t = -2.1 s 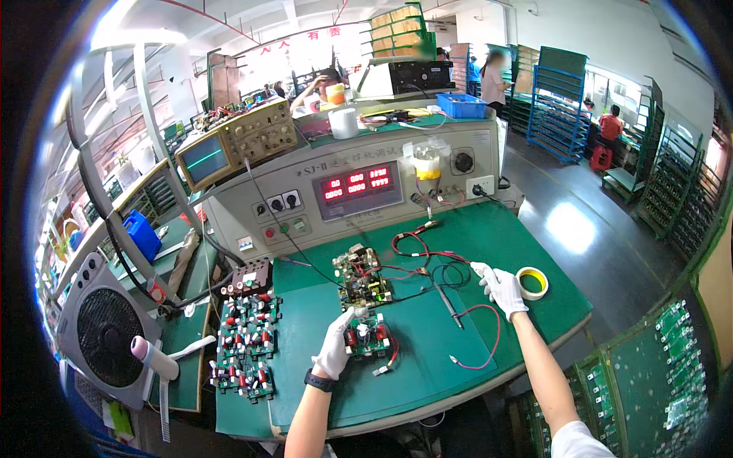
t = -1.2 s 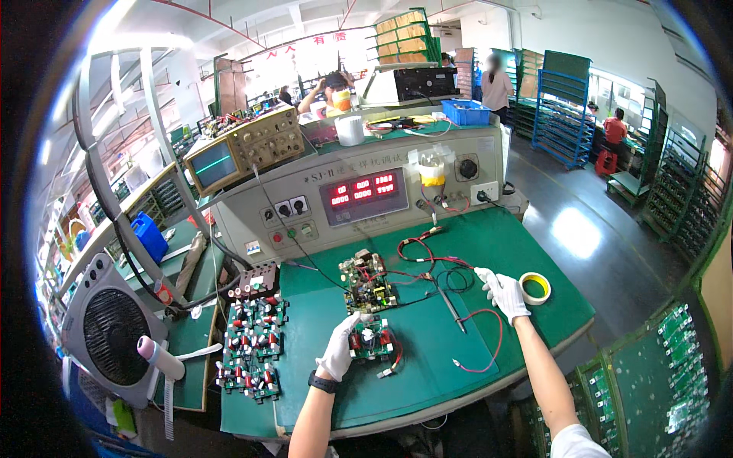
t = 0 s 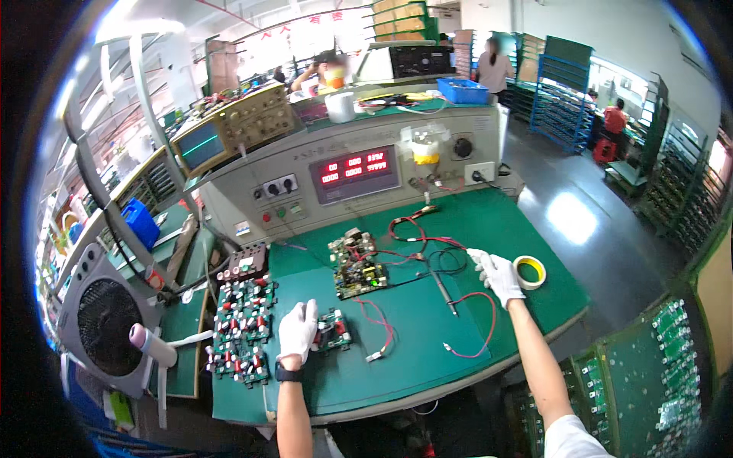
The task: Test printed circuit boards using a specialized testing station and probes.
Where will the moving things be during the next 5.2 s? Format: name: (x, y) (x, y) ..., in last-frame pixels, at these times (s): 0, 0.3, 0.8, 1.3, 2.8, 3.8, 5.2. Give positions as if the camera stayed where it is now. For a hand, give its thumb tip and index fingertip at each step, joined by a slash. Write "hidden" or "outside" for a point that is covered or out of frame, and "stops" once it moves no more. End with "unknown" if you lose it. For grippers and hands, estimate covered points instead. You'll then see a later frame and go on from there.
red wire harness with white connector: (376, 356) (376, 356) (376, 356) (376, 356) (364, 337) (360, 314) (359, 314)
left hand: (310, 305)/(307, 314) (308, 309)/(303, 320) (310, 312)/(307, 320) (311, 316)/(313, 317) (330, 331)/(329, 316) (318, 319)/(311, 316) (320, 319)/(316, 316)
right hand: (479, 255)/(472, 263) (475, 255)/(472, 270) (473, 256)/(471, 270) (473, 256)/(472, 269) (374, 343)/(376, 335) (372, 319)/(372, 314) (359, 319)/(360, 311)

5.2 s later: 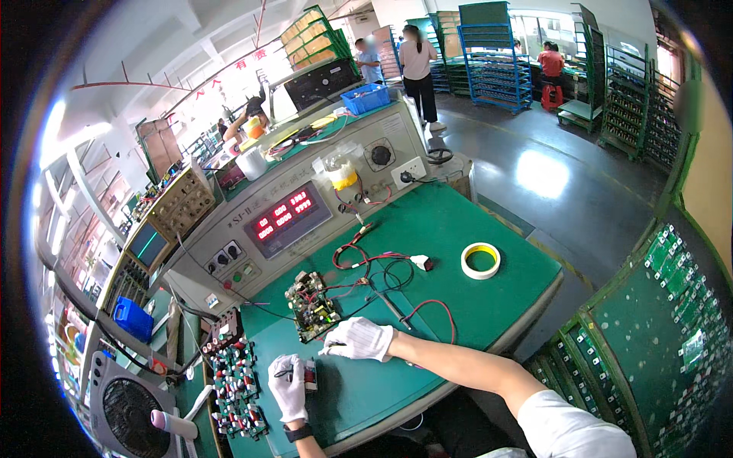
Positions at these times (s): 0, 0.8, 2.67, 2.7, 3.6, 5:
small green circuit board with red capacitors: (306, 376) (322, 370) (326, 374) (327, 374) (320, 374) (320, 374)
red wire harness with white connector: (325, 350) (330, 363) (325, 362) stops
gray oscilloscope probe: (393, 309) (393, 309) (393, 309) (393, 309) (393, 309) (354, 334)
left hand: (297, 362)/(293, 360) (330, 378)/(326, 369) (327, 374)/(327, 365) (328, 374)/(328, 365) (364, 391)/(354, 379) (262, 377)/(255, 371)
right hand: (328, 354)/(330, 345) (337, 360)/(333, 358) (334, 361)/(326, 357) (334, 361)/(326, 358) (381, 286)/(403, 278) (357, 324)/(357, 328)

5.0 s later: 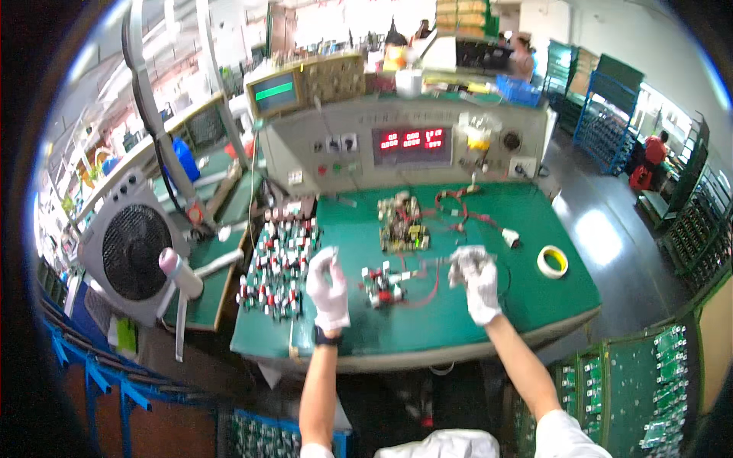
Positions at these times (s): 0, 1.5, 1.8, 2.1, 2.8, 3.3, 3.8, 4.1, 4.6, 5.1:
gray oscilloscope probe: (454, 260) (414, 257) (411, 258) (408, 257) (413, 254) (411, 263) (412, 269) (410, 267) (424, 242) (450, 227)
red test lead with clip: hidden (365, 291) (366, 293) (364, 290) (363, 289) (366, 294) (369, 294) (368, 292) (359, 286) (412, 304)
left hand: (334, 261)/(331, 252) (362, 288)/(363, 284) (366, 291)/(365, 285) (363, 290)/(362, 285) (362, 289)/(362, 285) (362, 291)/(362, 287) (367, 291)/(367, 287) (364, 291)/(365, 286) (355, 285)/(357, 278) (371, 291)/(382, 275)
right hand: (465, 253)/(459, 256) (416, 252)/(414, 252) (410, 257)/(408, 256) (408, 257)/(407, 257) (415, 250)/(412, 252) (408, 262)/(407, 265) (412, 264)/(412, 265) (409, 266)/(409, 266) (439, 229)/(431, 232) (466, 220)/(459, 221)

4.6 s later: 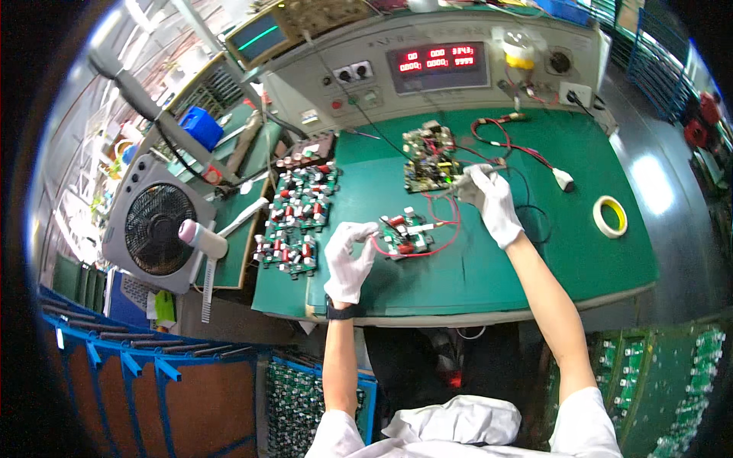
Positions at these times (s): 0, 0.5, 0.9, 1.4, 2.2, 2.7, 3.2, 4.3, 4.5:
gray oscilloscope probe: (460, 184) (493, 166) (494, 168) (501, 163) (501, 161) (502, 165) (489, 173) (464, 255) (463, 254)
red test lead with clip: (376, 243) (436, 267) (436, 267) (436, 267) (436, 267) (447, 280) (428, 302) (382, 238) (383, 238)
left hand: (376, 238)/(377, 230) (390, 247)/(403, 230) (392, 240)/(415, 225) (396, 235)/(395, 218) (417, 280)/(422, 257) (431, 285)/(437, 270) (421, 294)/(425, 287) (386, 231)/(390, 220) (387, 233)/(391, 222)
right hand: (478, 169)/(469, 172) (511, 158)/(503, 159) (508, 160)/(500, 161) (513, 158)/(508, 159) (514, 156)/(506, 156) (518, 158)/(509, 157) (521, 162)/(507, 162) (460, 255)/(462, 248) (458, 256)/(461, 252)

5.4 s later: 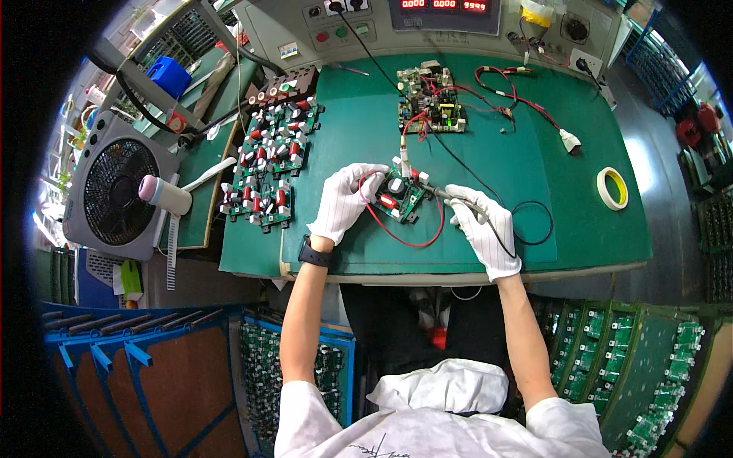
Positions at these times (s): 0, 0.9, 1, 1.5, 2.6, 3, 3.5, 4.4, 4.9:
gray oscilloscope probe: (455, 199) (454, 199) (454, 202) (448, 206) (450, 223) (451, 221) (452, 223) (505, 188) (526, 176)
red test lead with clip: (366, 176) (369, 183) (369, 185) (356, 183) (366, 187) (365, 185) (366, 186) (401, 224) (476, 227)
left hand: (379, 177)/(383, 170) (382, 180)/(385, 173) (382, 182)/(385, 175) (376, 178)/(380, 173) (383, 184)/(384, 177) (383, 181)/(384, 174) (383, 181)/(385, 174) (398, 212)/(405, 197) (455, 240)/(471, 219)
right hand: (456, 206)/(452, 189) (457, 207)/(452, 191) (457, 208)/(452, 194) (448, 216)/(443, 200) (446, 224)/(438, 214) (446, 221)/(438, 210) (446, 221)/(439, 211) (514, 172)/(497, 176) (521, 158)/(534, 184)

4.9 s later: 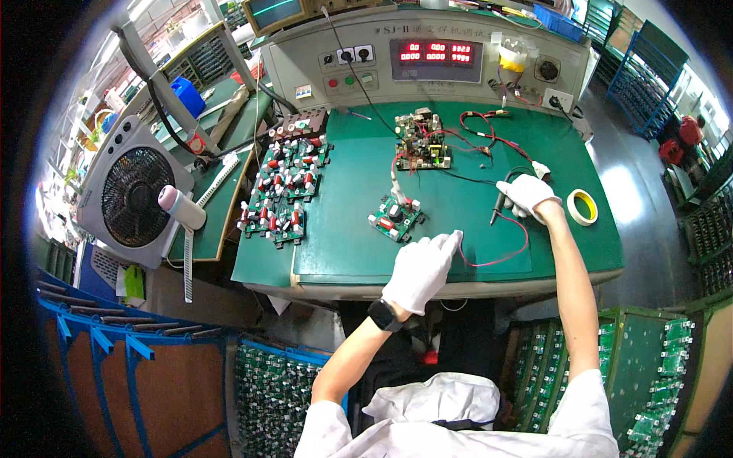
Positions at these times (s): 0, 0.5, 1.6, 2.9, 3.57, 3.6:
small green circuit board with red capacitors: (396, 215) (404, 215) (405, 218) (342, 178) (357, 160) (359, 161)
red wire harness with white connector: (395, 187) (395, 187) (413, 148) (448, 221) stops
left hand: (443, 254)/(455, 235) (399, 203)/(394, 193) (407, 209)/(405, 208) (344, 176)/(331, 181) (351, 161)/(336, 158) (352, 163)/(337, 159)
right hand: (498, 186)/(511, 208) (412, 187)/(418, 186) (409, 156)/(411, 162) (547, 202)/(540, 208) stops

